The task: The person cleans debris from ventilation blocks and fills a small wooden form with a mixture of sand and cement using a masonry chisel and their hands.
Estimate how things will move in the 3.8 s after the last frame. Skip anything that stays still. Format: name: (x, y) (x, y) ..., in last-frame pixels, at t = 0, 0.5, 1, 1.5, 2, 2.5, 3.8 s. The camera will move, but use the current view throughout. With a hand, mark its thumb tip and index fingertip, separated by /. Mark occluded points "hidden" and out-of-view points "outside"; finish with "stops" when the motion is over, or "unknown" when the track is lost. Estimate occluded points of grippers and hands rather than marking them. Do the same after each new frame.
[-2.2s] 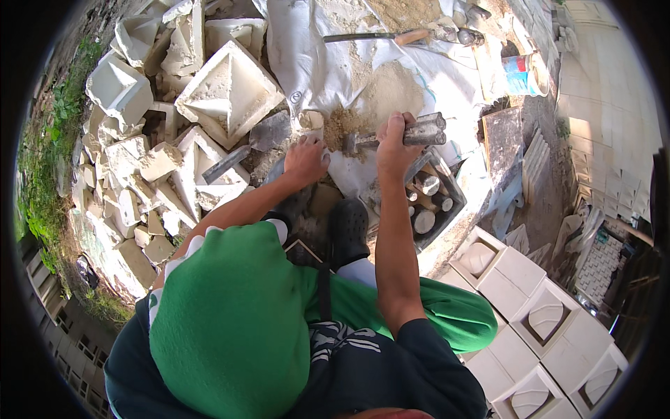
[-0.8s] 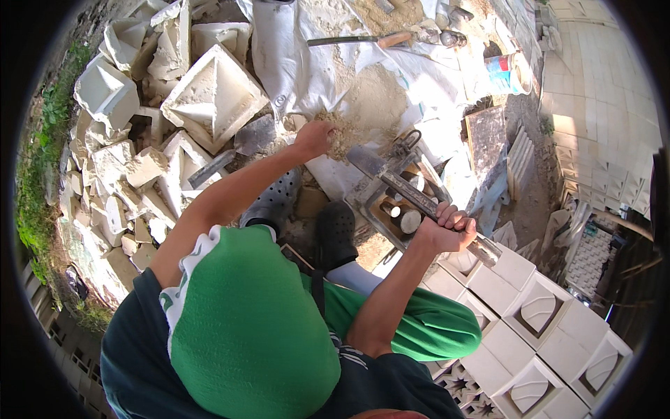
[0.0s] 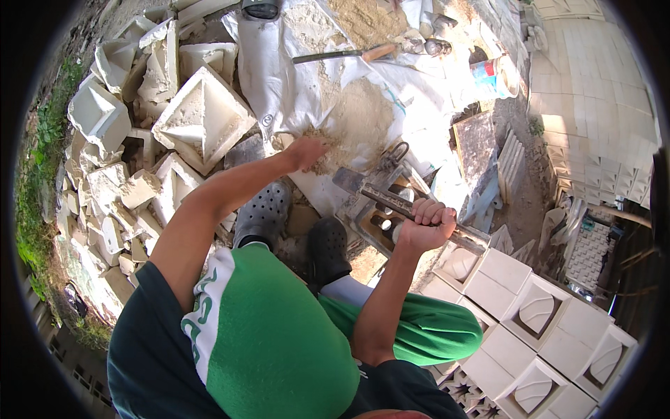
long metal masonry chisel: (406, 207) (402, 144) (386, 153) (360, 147) (368, 151) (364, 136) (381, 127)
left hand: (317, 154)/(323, 151) (313, 148)/(317, 142) (292, 153)/(295, 138) (297, 156)/(301, 146) (301, 159)/(300, 160) (297, 153)/(301, 133) (292, 155)/(291, 133)
right hand: (450, 210)/(437, 225) (416, 133)/(417, 150) (397, 137)/(400, 155) (363, 127)/(369, 147) (375, 131)/(378, 149) (374, 114)/(377, 133) (376, 104)/(381, 122)

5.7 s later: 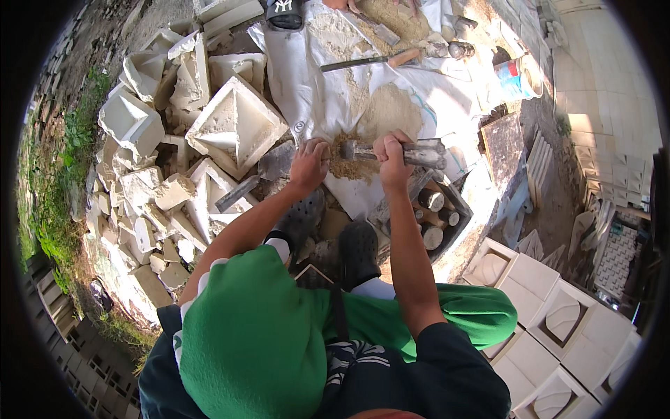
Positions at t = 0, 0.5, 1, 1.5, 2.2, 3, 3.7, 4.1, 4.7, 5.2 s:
long metal masonry chisel: (393, 153) (430, 149) (426, 159) (434, 163) (391, 150) (422, 161) (417, 163) (421, 158) (430, 168) (430, 162)
right hand: (393, 137)/(397, 153) (449, 122)/(453, 149) (437, 135)/(443, 159) (445, 135)/(452, 163) (399, 125)/(399, 141) (427, 136)/(432, 162) (432, 135)/(434, 159) (440, 130)/(443, 145) (447, 139)/(449, 163) (447, 134)/(448, 154)

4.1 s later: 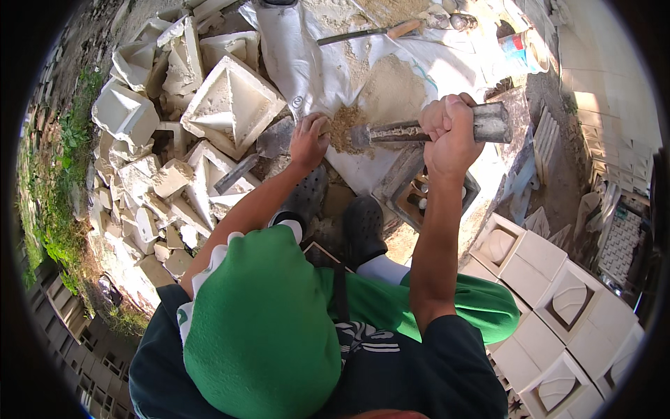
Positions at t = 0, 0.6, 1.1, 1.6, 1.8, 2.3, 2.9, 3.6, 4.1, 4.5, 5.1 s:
long metal masonry chisel: (427, 130) (437, 141) (437, 134) (432, 133) (403, 136) (403, 138) (393, 116) (439, 135) (449, 135) (417, 122) (419, 121)
right hand: (447, 100)/(450, 116) (454, 110)/(457, 135) (455, 104)/(455, 126) (457, 104)/(457, 132) (420, 110)/(420, 131) (423, 112)/(425, 132) (402, 90)/(407, 106) (473, 115)/(470, 138) (492, 121)/(486, 145) (442, 101)/(445, 123) (427, 96)/(435, 121)

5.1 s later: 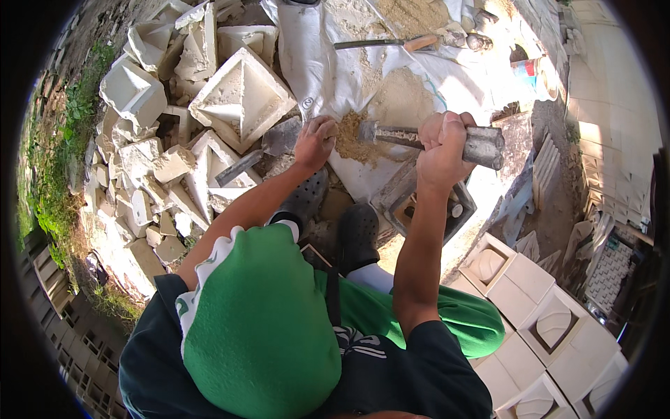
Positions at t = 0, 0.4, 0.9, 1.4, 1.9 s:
long metal masonry chisel: (429, 139) (418, 134) (420, 148) (417, 132) (402, 121)
right hand: (441, 116)/(445, 140) (433, 110)/(437, 131) (439, 127)/(443, 149) (428, 106)/(434, 127) (402, 102)/(406, 121)

